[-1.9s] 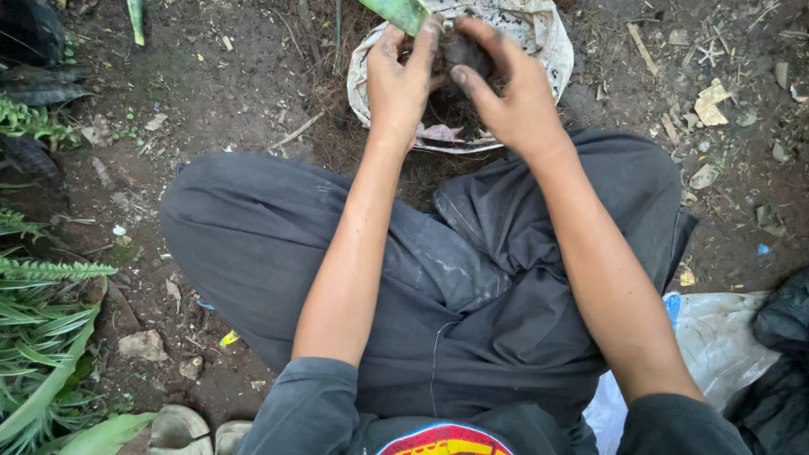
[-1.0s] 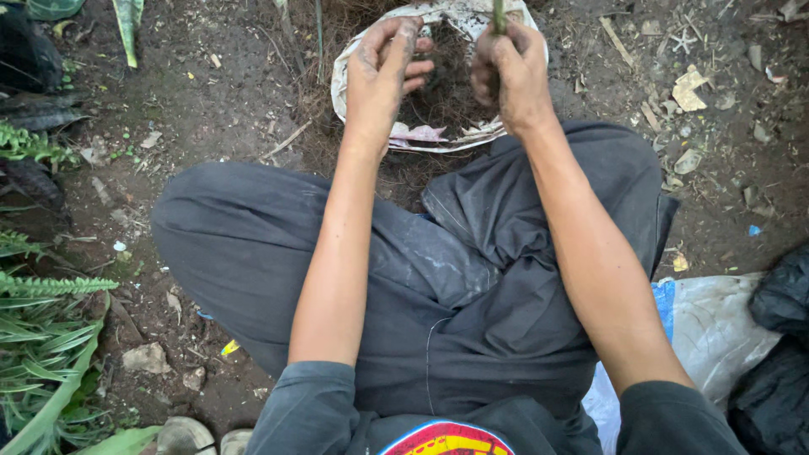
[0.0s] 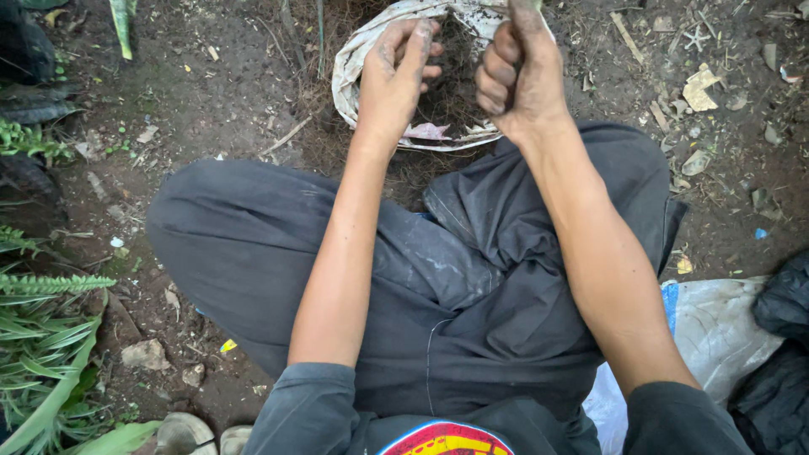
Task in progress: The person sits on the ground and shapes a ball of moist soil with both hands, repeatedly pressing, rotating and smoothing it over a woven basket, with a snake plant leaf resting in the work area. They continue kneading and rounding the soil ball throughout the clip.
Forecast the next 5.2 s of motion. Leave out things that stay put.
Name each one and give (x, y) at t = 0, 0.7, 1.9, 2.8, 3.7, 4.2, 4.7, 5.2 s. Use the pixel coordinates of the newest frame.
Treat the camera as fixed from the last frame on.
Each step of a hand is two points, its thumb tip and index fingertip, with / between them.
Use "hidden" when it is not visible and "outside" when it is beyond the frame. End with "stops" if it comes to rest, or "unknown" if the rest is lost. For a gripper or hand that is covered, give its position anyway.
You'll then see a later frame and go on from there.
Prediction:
snake plant cutting with soil ball: (518, 44) (504, 65) (501, 54) (515, 48) (430, 46) (377, 40) (377, 45) (368, 49)
left hand: (422, 32)/(432, 28) (437, 42)/(440, 39) (443, 44)/(440, 42) (443, 52)/(441, 46) (447, 49)/(446, 56) (395, 21)/(393, 30) (395, 22)/(406, 54) (388, 16)/(401, 50)
right hand: outside/(520, 55) (518, 18)/(482, 36) (494, 14)/(489, 29) (495, 21)/(489, 44) (464, 33)/(457, 42) (472, 34)/(463, 35) (425, 98)/(416, 47) (449, 33)/(446, 8)

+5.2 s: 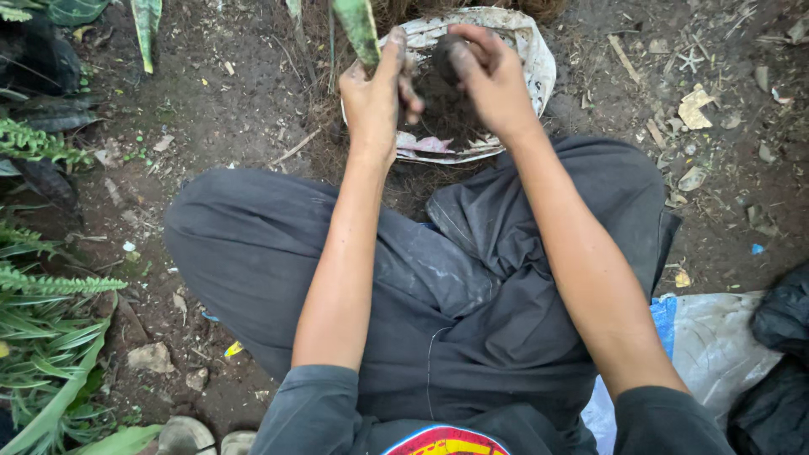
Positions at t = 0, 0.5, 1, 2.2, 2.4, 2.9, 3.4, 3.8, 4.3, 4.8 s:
snake plant cutting with soil ball: (375, 66) (424, 70) (415, 69) (431, 64) (436, 71) (440, 73) (429, 55) (437, 57) (443, 59) (448, 59)
small clump of moist soil: (450, 58) (456, 57) (462, 64) (483, 67) (473, 62) (474, 63) (473, 63) (483, 57) (473, 49) hidden
left hand: (395, 35)/(407, 67) (464, 68)/(448, 57) (439, 55)/(442, 65) (456, 58)/(458, 74) (473, 81)/(464, 64) (469, 90)/(460, 74) (423, 50)/(426, 15) (431, 53)/(433, 14) (437, 56)/(438, 16) (441, 62)/(438, 42)
right hand: (453, 51)/(451, 28) (481, 39)/(465, 47) (489, 39)/(467, 62) (470, 74)/(475, 59) (480, 47)/(480, 53) (473, 55)/(477, 60) (481, 41)/(473, 49) (475, 52)/(475, 49) (475, 35)/(465, 24) (450, 87)/(451, 42)

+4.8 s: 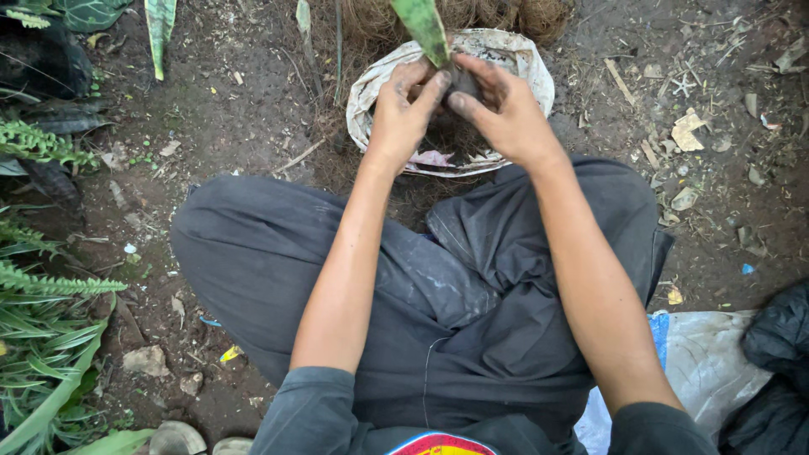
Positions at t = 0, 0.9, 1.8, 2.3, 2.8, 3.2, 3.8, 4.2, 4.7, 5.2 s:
snake plant cutting with soil ball: (451, 76) (510, 74) (513, 72) (501, 76) (483, 72) (500, 75) (491, 84) (508, 79) (495, 79) (460, 80)
left hand: (444, 78)/(441, 59) (437, 75)/(445, 63) (438, 81)/(442, 73) (437, 86)/(441, 74) (439, 87)/(443, 79) (443, 89)/(445, 79) (444, 90)/(444, 82) (444, 92)/(444, 82) (446, 94)/(446, 84) (436, 80)/(436, 73)
right hand: (453, 103)/(455, 60) (484, 56)/(490, 88) (489, 58)/(492, 90) (482, 69)/(483, 74) (471, 72)/(469, 69) (483, 63)/(485, 85) (476, 72)/(478, 58) (487, 63)/(487, 84) (485, 59)/(476, 71) (479, 68)/(451, 56)

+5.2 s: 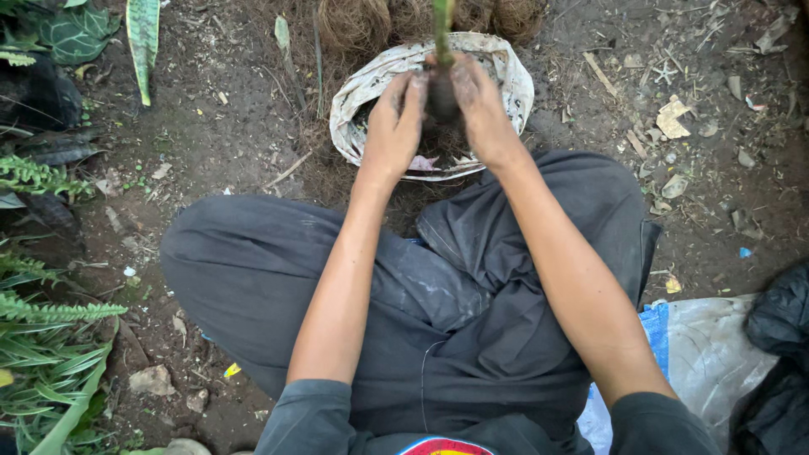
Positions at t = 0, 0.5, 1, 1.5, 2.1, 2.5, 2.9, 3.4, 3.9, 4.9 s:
snake plant cutting with soil ball: (442, 83) (380, 93) (363, 94) (375, 87) (371, 88) (397, 87) stops
large clump of moist soil: hidden hidden hidden hidden (455, 84) (435, 71) (433, 78) (437, 76) (432, 76) (438, 80)
left hand: (419, 85)/(419, 78) (407, 75)/(406, 94) (385, 71)/(389, 89) (387, 68)/(396, 80) (397, 74)/(394, 75) (424, 86)/(419, 82) (419, 81)/(417, 80) (422, 81)/(422, 68) (412, 77)/(416, 79) (416, 78)/(417, 71)
right hand: (458, 71)/(431, 60) (510, 39)/(457, 57) (466, 67)/(459, 68) (443, 133)/(453, 98) (442, 89)/(443, 64) (442, 91)/(443, 63) (447, 78)/(440, 75) (463, 70)/(451, 65) (447, 74)/(438, 64) (462, 64)/(444, 80)

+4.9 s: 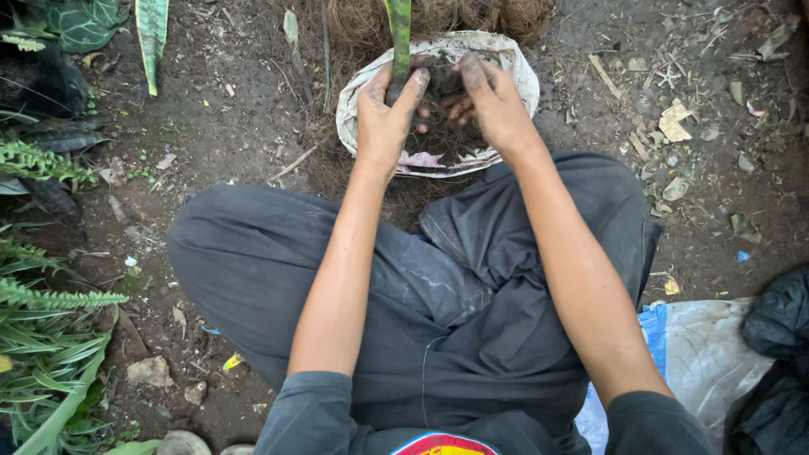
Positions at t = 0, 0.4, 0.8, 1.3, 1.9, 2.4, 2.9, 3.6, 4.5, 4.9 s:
left hand: (423, 76)/(423, 69) (435, 82)/(431, 68) (424, 77)/(425, 78) (412, 74)/(419, 78) (439, 84)/(435, 75) (437, 84)/(427, 58) (423, 81)/(428, 74) (436, 85)/(432, 75) (422, 77)/(421, 71) (437, 85)/(435, 71)
right hand: (468, 62)/(450, 79) (457, 73)/(453, 85) (453, 73)/(454, 64) (453, 65)/(446, 65) (468, 66)/(466, 71) (466, 67)/(461, 68) (463, 63)/(474, 60) (457, 72)/(464, 73) (455, 76)/(468, 54) (463, 64)/(465, 82)

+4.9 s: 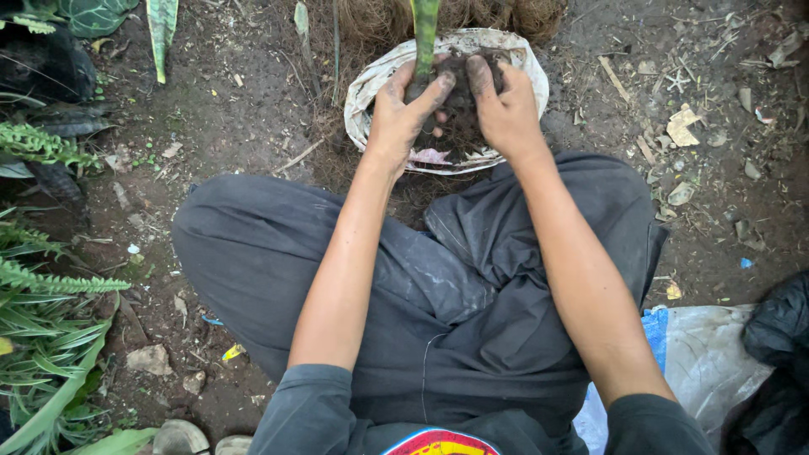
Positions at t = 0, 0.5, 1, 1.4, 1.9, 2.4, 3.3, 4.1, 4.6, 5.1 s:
snake plant cutting with soil ball: (420, 82) (405, 81) (412, 85) (408, 80) (412, 82) (430, 88) (421, 84) (391, 66) (487, 70) (502, 79)
large clump of moist soil: (463, 76) (451, 71) (448, 79) (447, 83) (454, 81) (469, 82) (486, 80) hidden hidden hidden
left hand: (445, 83)/(443, 68) (430, 69)/(431, 70) (443, 85)/(440, 80) (432, 78)/(431, 76) (439, 80)/(437, 80) (455, 95)/(451, 96) (412, 74)/(425, 45) (382, 57)/(403, 49) (384, 67)/(446, 44) (372, 51)/(419, 40)
right hand: (472, 62)/(472, 81) (473, 73)/(470, 94) (459, 76)/(471, 104) (456, 85)/(458, 87) (479, 64)/(480, 90) (484, 53)/(489, 77) (529, 40)/(513, 52) (435, 103)/(444, 59) (452, 75)/(462, 51) (494, 43)/(487, 70)

